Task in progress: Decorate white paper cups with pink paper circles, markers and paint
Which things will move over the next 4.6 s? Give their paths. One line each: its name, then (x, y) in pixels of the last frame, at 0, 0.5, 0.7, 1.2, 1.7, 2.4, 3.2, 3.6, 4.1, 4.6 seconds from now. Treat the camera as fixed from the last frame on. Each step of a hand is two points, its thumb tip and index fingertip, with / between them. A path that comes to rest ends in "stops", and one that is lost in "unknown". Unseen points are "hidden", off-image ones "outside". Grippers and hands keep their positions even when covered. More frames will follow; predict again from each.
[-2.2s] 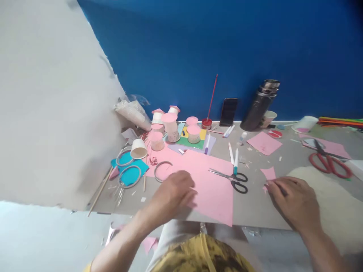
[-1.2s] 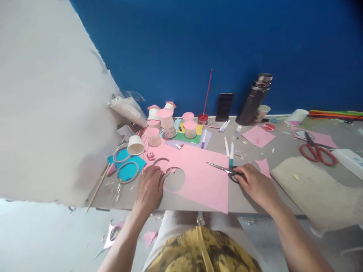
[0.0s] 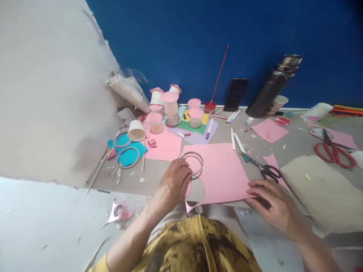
pink paper circle: (187, 188) (181, 186) (180, 186) (144, 178) (136, 182) stops
white marker with pink tip: (233, 140) (233, 140) (233, 140) (233, 140) (233, 140) (233, 140) (233, 140) (233, 140) (228, 142) (216, 127)
left hand: (187, 174)/(193, 175) (171, 172)/(176, 172) (174, 185)/(172, 177) (139, 178)/(136, 179) (183, 186)/(189, 183) (182, 188)/(188, 183) (187, 177)/(194, 173) (184, 176)/(191, 171) (182, 179)/(189, 176) (189, 177)/(196, 172)
right hand: (248, 195)/(249, 194) (251, 197)/(250, 190) (248, 185)/(245, 184) (202, 173)/(196, 169) (199, 170)/(196, 172) (200, 170)/(196, 174) (249, 153)/(248, 156) (244, 140)/(244, 145) (233, 140)/(229, 142) (210, 127)/(214, 130)

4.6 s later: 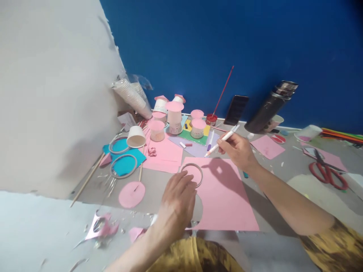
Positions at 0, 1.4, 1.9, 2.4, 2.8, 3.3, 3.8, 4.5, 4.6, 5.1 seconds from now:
white marker with pink tip: (222, 141) (182, 156) (177, 156) (195, 149) (207, 152) (212, 159) (217, 165) (215, 196) (213, 200) (197, 206)
left hand: (191, 192)/(199, 187) (218, 192)/(205, 173) (219, 194)/(205, 174) (218, 195)/(206, 174) (217, 197)/(205, 174) (193, 187)/(201, 166) (193, 181)/(199, 171) (194, 177)/(195, 168) (194, 176)/(195, 167) (199, 174)/(199, 161)
right hand: (217, 140)/(219, 143) (181, 152)/(186, 156) (177, 153)/(180, 157) (195, 145)/(199, 150) (206, 149)/(208, 153) (212, 155)/(212, 158) (214, 163)/(214, 167) (212, 192)/(209, 196) (209, 196)/(206, 198) (196, 200)/(193, 203)

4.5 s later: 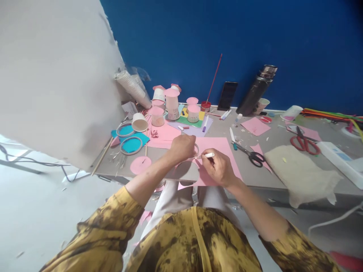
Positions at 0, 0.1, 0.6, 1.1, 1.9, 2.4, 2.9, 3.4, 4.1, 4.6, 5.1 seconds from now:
large pink paper sheet: (211, 157) (211, 157) (211, 157) (211, 157) (211, 157) (211, 157) (211, 157) (212, 159) (219, 150) (203, 138) (200, 127)
gray ring: (190, 151) (190, 152) (190, 151) (188, 150) (189, 151) (192, 144) (157, 148) stops
white marker with pink tip: (206, 156) (204, 158) (191, 164) (178, 164) (213, 155) (244, 145) (225, 132) (218, 118) stops
left hand: (191, 150)/(191, 144) (191, 150)/(191, 144) (195, 148)/(195, 139) (192, 146)/(197, 139) (194, 144)/(196, 139) (195, 151)/(197, 134) (159, 155)/(164, 145) (177, 161)/(178, 166) (181, 149)/(179, 155) (172, 124)/(170, 125) (195, 142)/(189, 145)
right hand: (204, 155)/(202, 159) (202, 158)/(200, 161) (192, 162)/(190, 164) (180, 162)/(179, 161) (212, 153)/(212, 155) (242, 145)/(240, 144) (224, 146)/(219, 140) (214, 133)/(214, 129) (208, 135)/(204, 124) (224, 117)/(218, 118) (222, 121)/(216, 124)

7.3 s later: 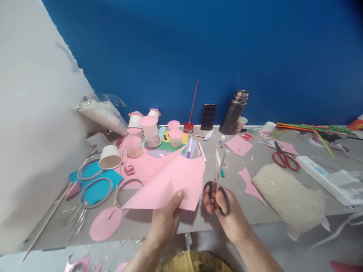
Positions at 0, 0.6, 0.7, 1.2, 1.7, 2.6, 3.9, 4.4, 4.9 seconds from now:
black-handled scissors: (217, 189) (209, 204) (208, 204) (208, 203) (208, 203) (207, 207) (208, 213) (208, 214) (208, 218)
left hand: (181, 189)/(176, 186) (180, 191)/(172, 180) (184, 194)/(175, 185) (181, 191)/(176, 185) (181, 191)/(175, 184) (174, 191)/(171, 183) (170, 196)/(170, 194) (169, 200)/(170, 198) (166, 205)/(168, 200)
right hand: (214, 191)/(204, 196) (209, 210)/(203, 224) (208, 210)/(203, 223) (207, 210)/(204, 223) (208, 211)/(206, 225) (208, 217)/(208, 231) (207, 223)/(208, 235) (208, 227)/(208, 236) (208, 232)/(208, 241)

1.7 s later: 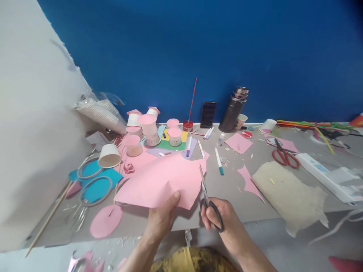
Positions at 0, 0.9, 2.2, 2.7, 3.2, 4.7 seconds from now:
large pink paper sheet: (164, 180) (163, 180) (164, 181) (165, 183) (165, 184) (171, 190)
black-handled scissors: (206, 201) (206, 205) (206, 211) (206, 212) (207, 216) (207, 222)
left hand: (180, 189)/(174, 182) (172, 189)/(171, 181) (169, 194)/(169, 192) (168, 198)/(169, 196) (164, 203)/(167, 198) (160, 215)/(167, 198)
right hand: (207, 208)/(205, 222) (207, 214)/(207, 228) (205, 221)/(207, 232) (206, 224)/(207, 233) (207, 229)/(207, 238) (208, 246)/(212, 247)

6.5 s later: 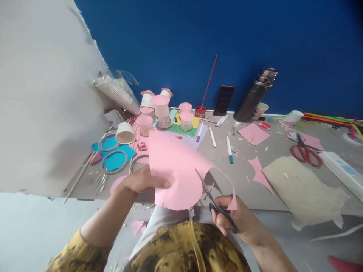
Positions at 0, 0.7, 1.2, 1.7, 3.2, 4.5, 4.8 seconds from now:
large pink paper sheet: (178, 163) (178, 157) (177, 150) (182, 152) (185, 159) (194, 138) (200, 142)
black-handled scissors: (213, 202) (217, 206) (216, 202) (213, 194) (212, 200) (209, 182) (210, 182)
left hand: (169, 186)/(172, 177) (165, 181)/(173, 165) (164, 176)/(173, 161) (168, 173)/(178, 159) (170, 176)/(178, 164) (190, 148)/(191, 151) (195, 153)/(194, 155)
right hand: (209, 219)/(216, 223) (217, 225)/(221, 229) (216, 223)/(220, 229) (214, 213)/(219, 220) (211, 219)/(216, 224) (207, 185)/(199, 197) (208, 186)/(201, 199)

